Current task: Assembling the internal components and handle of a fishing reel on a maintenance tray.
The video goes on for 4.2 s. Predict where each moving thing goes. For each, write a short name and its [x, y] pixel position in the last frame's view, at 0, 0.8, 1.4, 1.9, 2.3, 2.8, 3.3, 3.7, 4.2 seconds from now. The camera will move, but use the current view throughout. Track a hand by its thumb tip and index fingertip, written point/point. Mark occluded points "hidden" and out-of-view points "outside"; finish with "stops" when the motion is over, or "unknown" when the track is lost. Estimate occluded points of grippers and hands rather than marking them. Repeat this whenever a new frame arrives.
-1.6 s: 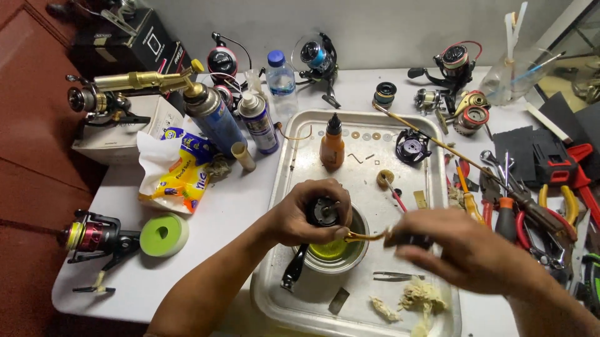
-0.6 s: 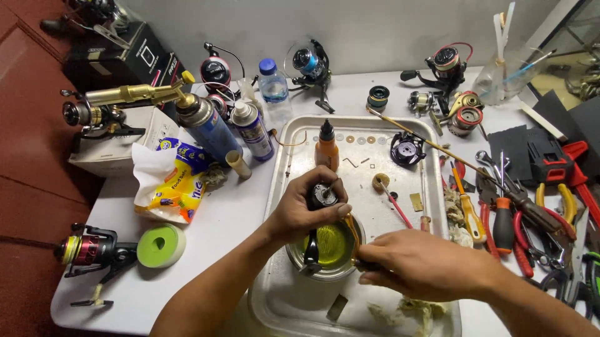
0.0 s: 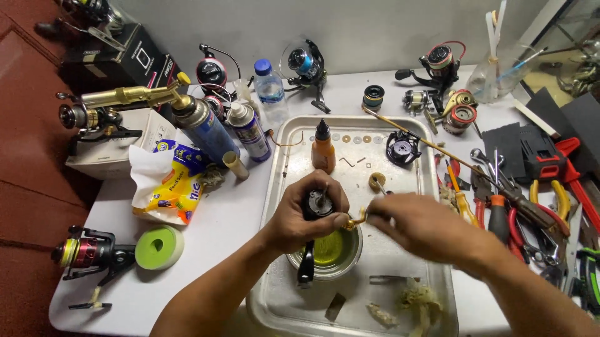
black fishing reel body with gold handle: [318, 205] [320, 207] [326, 211] [317, 199] [309, 192] [309, 208] [319, 215] [316, 221] [300, 200]
left hand: [344, 218]/[336, 205] [344, 217]/[338, 202] [351, 224]/[343, 212] [338, 209]/[332, 199] [329, 200]/[321, 189] [329, 217]/[322, 206] [333, 214]/[336, 213] [307, 193]/[334, 204] [306, 200]/[310, 185]
right hand: [368, 225]/[373, 228] [357, 289]/[375, 283] [390, 204]/[387, 206] [358, 250]/[370, 249] [343, 272]/[359, 267] [372, 272]/[372, 272] [382, 233]/[381, 211] [389, 230]/[379, 213] [348, 266]/[346, 255]

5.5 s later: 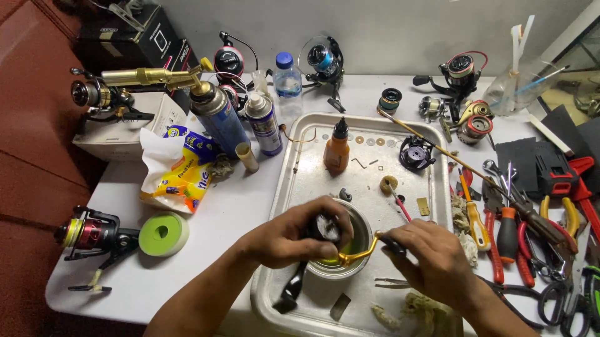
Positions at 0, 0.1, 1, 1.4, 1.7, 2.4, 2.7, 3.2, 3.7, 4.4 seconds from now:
black fishing reel body with gold handle: [323, 229] [315, 204] [253, 158] [262, 175] [293, 200] [309, 223] [314, 211] [317, 208] [260, 167] [284, 167]
left hand: [332, 253]/[346, 232] [330, 216]/[333, 199] [229, 146]/[261, 137] [222, 155]/[274, 142] [256, 179]/[308, 161] [278, 201]/[329, 182] [284, 193]/[334, 182] [318, 234]/[328, 177] [276, 174]/[257, 147] [307, 184]/[286, 141]
right hand: [383, 250]/[384, 237] [366, 272]/[363, 260] [402, 225]/[407, 208] [404, 232]/[406, 208] [402, 230]/[408, 200] [396, 225]/[407, 197] [395, 226]/[408, 195] [405, 218]/[422, 186] [471, 177]/[485, 159] [456, 256]/[455, 242]

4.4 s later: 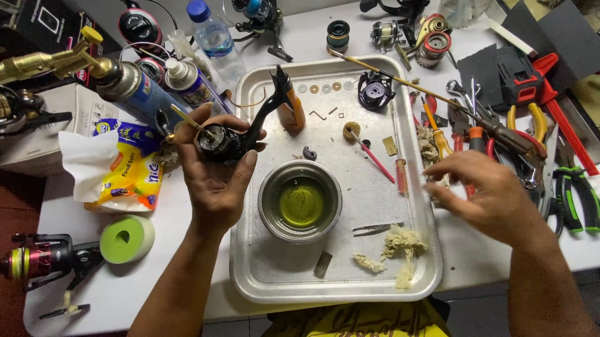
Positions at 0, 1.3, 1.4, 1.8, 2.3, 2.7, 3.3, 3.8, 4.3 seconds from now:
black fishing reel body with gold handle: [217, 142] [267, 196] [265, 191] [275, 187] [283, 192] [278, 181] [256, 173] [258, 171] [265, 172]
crumpled stained white tissue: hidden [294, 181] [290, 179] [294, 226] [304, 171] [291, 218] [294, 245] [297, 157] [282, 196]
left hand: [251, 155]/[210, 110] [294, 209]/[256, 159] [289, 203]/[249, 155] [297, 200]/[258, 148] [303, 204]/[259, 146] [305, 227]/[257, 136] [260, 208]/[238, 115] [254, 231]/[240, 119] [275, 235]/[246, 123]
right hand: [428, 193]/[427, 178] [300, 190]/[292, 174] [300, 190]/[290, 175] [318, 251]/[305, 231] [310, 200]/[301, 177] [299, 255]/[296, 241] [327, 268]/[305, 250] [309, 179]/[302, 161] [301, 218]/[298, 209]

